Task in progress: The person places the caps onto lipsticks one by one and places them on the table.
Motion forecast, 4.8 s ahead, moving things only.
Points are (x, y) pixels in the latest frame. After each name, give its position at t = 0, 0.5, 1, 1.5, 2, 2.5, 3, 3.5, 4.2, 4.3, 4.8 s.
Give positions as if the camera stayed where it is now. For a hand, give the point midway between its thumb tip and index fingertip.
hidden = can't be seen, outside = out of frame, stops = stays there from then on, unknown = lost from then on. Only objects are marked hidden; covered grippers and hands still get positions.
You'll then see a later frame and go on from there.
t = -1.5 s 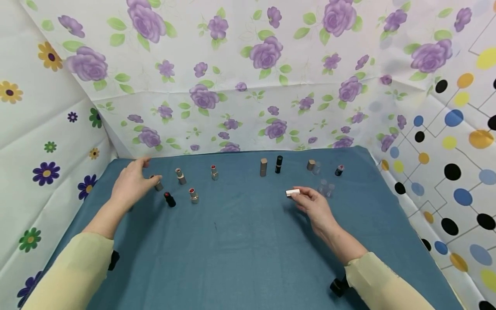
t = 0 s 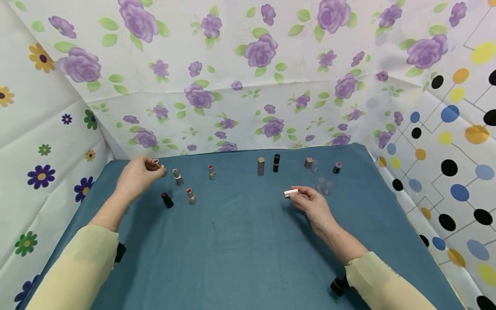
rose-gold lipstick cap: (291, 194) (291, 193) (290, 195) (289, 197) (288, 197) (289, 196) (286, 193) (281, 195) (262, 198) (262, 199) (258, 201)
rose-gold lipstick: (157, 165) (197, 174) (220, 206) (222, 213) (221, 214) (219, 211) (220, 202) (228, 203) (241, 204) stops
left hand: (162, 169) (197, 177) (219, 206) (221, 214) (222, 214) (219, 213) (219, 206) (227, 204) (239, 206) stops
right hand: (287, 189) (286, 189) (286, 191) (285, 192) (284, 193) (285, 192) (282, 189) (277, 191) (259, 195) (259, 195) (255, 199)

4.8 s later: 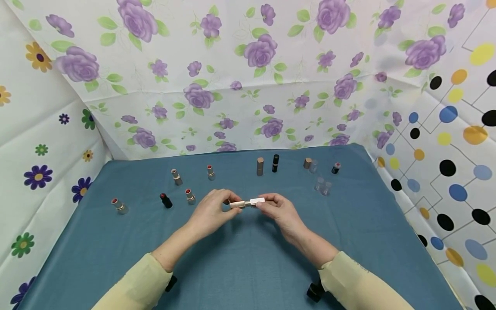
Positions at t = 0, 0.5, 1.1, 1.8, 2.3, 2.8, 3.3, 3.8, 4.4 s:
rose-gold lipstick cap: (257, 201) (253, 205) (250, 204) (249, 175) (248, 171) (248, 165) stops
rose-gold lipstick: (240, 205) (239, 205) (243, 207) (248, 182) (249, 178) stops
left hand: (239, 206) (240, 206) (246, 207) (247, 183) (247, 176) (246, 170) (243, 161) (240, 164) (242, 197)
right hand: (254, 199) (252, 200) (253, 198) (286, 184) (298, 184) (298, 186) (315, 172) (330, 157) (321, 146)

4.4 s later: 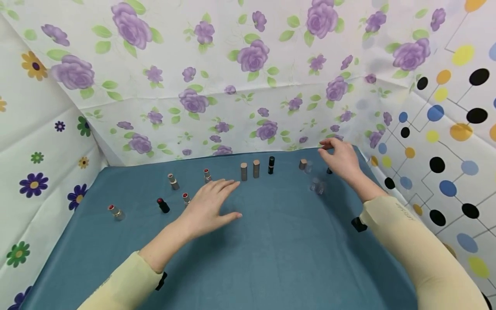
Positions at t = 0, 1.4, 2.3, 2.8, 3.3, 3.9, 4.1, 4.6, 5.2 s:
rose-gold lipstick cap: (303, 164) (299, 151) (286, 167) (284, 195) stops
rose-gold lipstick: (173, 182) (173, 182) (173, 182) (173, 182) (173, 182) (173, 182) (173, 182) (173, 182) (172, 159)
left hand: (238, 198) (246, 229) (239, 218) (205, 193) (167, 167) (172, 180) (174, 182) (175, 183) (175, 166)
right hand: (315, 147) (295, 158) (281, 166) (278, 192) stops

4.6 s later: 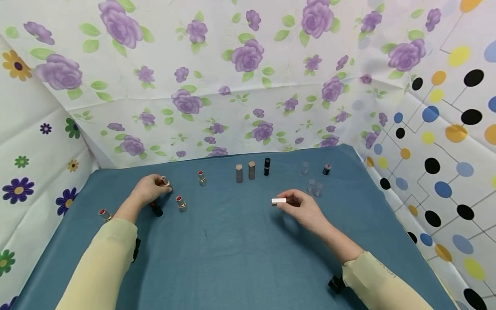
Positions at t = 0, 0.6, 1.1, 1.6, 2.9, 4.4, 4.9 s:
rose-gold lipstick cap: (279, 201) (280, 200) (280, 200) (278, 201) (277, 205) (270, 205) (262, 207)
rose-gold lipstick: (167, 184) (164, 162) (198, 178) (217, 217) (217, 222) (217, 212) (225, 213)
left hand: (169, 186) (168, 169) (200, 184) (217, 220) (216, 224) (215, 214) (223, 214)
right hand: (274, 199) (274, 198) (274, 197) (272, 199) (271, 202) (265, 203) (256, 204)

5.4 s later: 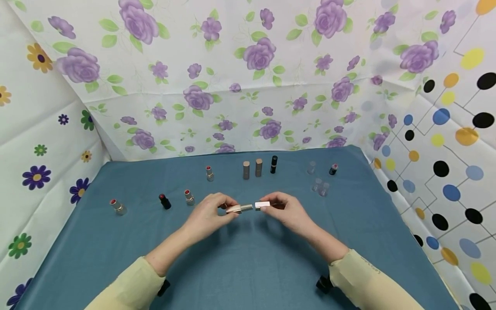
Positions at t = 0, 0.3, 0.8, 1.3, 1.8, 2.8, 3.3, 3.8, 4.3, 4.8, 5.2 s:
rose-gold lipstick cap: (263, 205) (259, 207) (256, 208) (253, 208) (252, 205) (235, 168) stops
rose-gold lipstick: (239, 208) (239, 210) (239, 210) (239, 212) (246, 209) (236, 176) stops
left hand: (237, 210) (238, 211) (240, 212) (242, 212) (247, 208) (233, 172) (232, 173) (231, 171) (232, 153) (233, 156) (240, 173)
right hand: (257, 203) (255, 204) (252, 205) (250, 205) (254, 198) (290, 183) (293, 185) (292, 188) (305, 177) (320, 169) (328, 164)

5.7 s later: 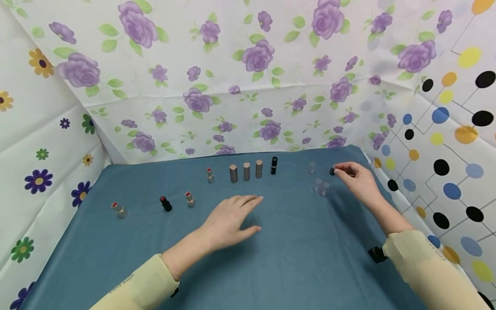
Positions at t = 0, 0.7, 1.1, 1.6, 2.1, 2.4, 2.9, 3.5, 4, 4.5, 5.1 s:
clear plastic lipstick cap: (325, 189) (325, 189) (324, 187) (326, 187) (312, 193) (304, 197) stops
red lipstick in gold tube: (210, 176) (210, 176) (210, 176) (210, 176) (210, 176) (210, 176) (210, 176) (210, 174) (211, 174) (211, 174) (208, 161)
left hand: (259, 211) (268, 232) (266, 234) (264, 234) (257, 230) (243, 213) (204, 165) (208, 172) (210, 179) (211, 180) (204, 166)
right hand: (330, 168) (319, 184) (318, 185) (322, 184) (311, 188) (302, 193) stops

